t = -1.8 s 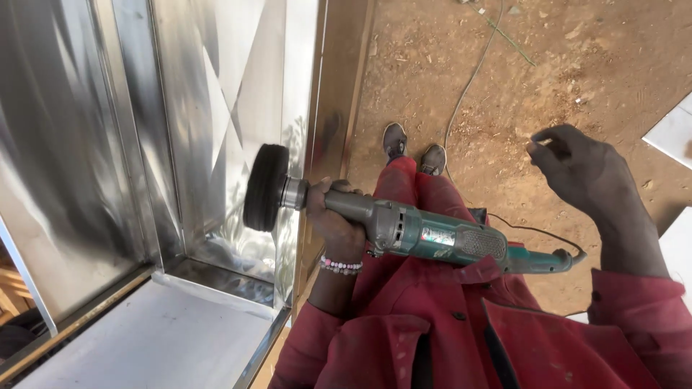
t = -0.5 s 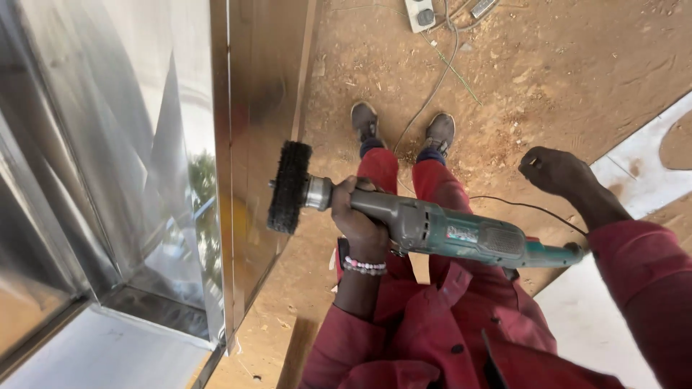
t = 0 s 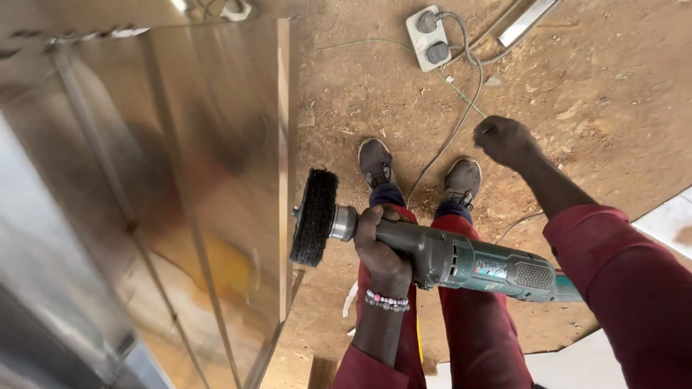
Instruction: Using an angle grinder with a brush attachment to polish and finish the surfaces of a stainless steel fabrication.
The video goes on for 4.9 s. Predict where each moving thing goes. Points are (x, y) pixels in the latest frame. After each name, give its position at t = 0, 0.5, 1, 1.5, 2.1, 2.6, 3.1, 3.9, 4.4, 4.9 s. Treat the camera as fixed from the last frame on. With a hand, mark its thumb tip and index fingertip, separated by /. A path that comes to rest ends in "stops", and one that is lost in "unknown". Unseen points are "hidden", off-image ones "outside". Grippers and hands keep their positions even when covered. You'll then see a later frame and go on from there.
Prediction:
green angle grinder with black brush wheel: (460, 264) (445, 224) (441, 231) (447, 214) (433, 211) (433, 200) (429, 161) (444, 224) (451, 325) (403, 340)
left hand: (381, 211)/(389, 222) (368, 166)/(374, 176) (377, 168)/(372, 171) (378, 174)/(384, 182) (367, 195)/(370, 200) (368, 188)/(368, 193) (374, 130)/(363, 132) (372, 186)/(360, 193) (345, 275)/(342, 281) (282, 295)/(292, 284)
right hand: (476, 138)/(479, 132) (544, 293)/(556, 247) (542, 300)/(556, 272) (543, 217)/(523, 199) (477, 65)/(483, 50) unknown

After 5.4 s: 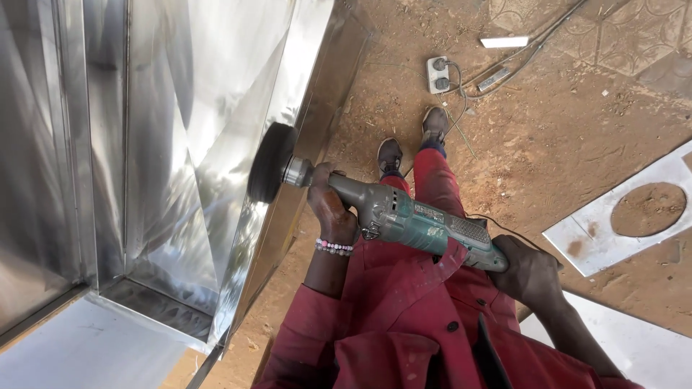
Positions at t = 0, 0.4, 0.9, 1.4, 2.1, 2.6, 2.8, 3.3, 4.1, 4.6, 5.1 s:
green angle grinder with black brush wheel: (398, 216) (399, 215) (393, 206) (387, 198) (382, 211) (406, 228) (416, 222) (439, 232) (427, 260) (354, 294) (347, 280)
left hand: (333, 164)/(345, 173) (327, 175)/(332, 181) (316, 163)/(323, 170) (313, 161)/(319, 165) (306, 171)/(309, 174) (329, 174)/(338, 183) (344, 174)/(352, 182) (369, 188)/(369, 195) (350, 255)/(352, 252) (267, 296)/(281, 296) (270, 295)/(282, 294)
right hand: (487, 265)/(493, 247) (501, 252)/(514, 240) (499, 241)/(504, 216) (498, 234)/(504, 218) (489, 242)/(497, 229) (503, 269)/(508, 251) (506, 277)/(516, 259) (533, 276)/(541, 258) (542, 267)/(537, 240) (480, 293)/(466, 250) (382, 113)/(389, 93)

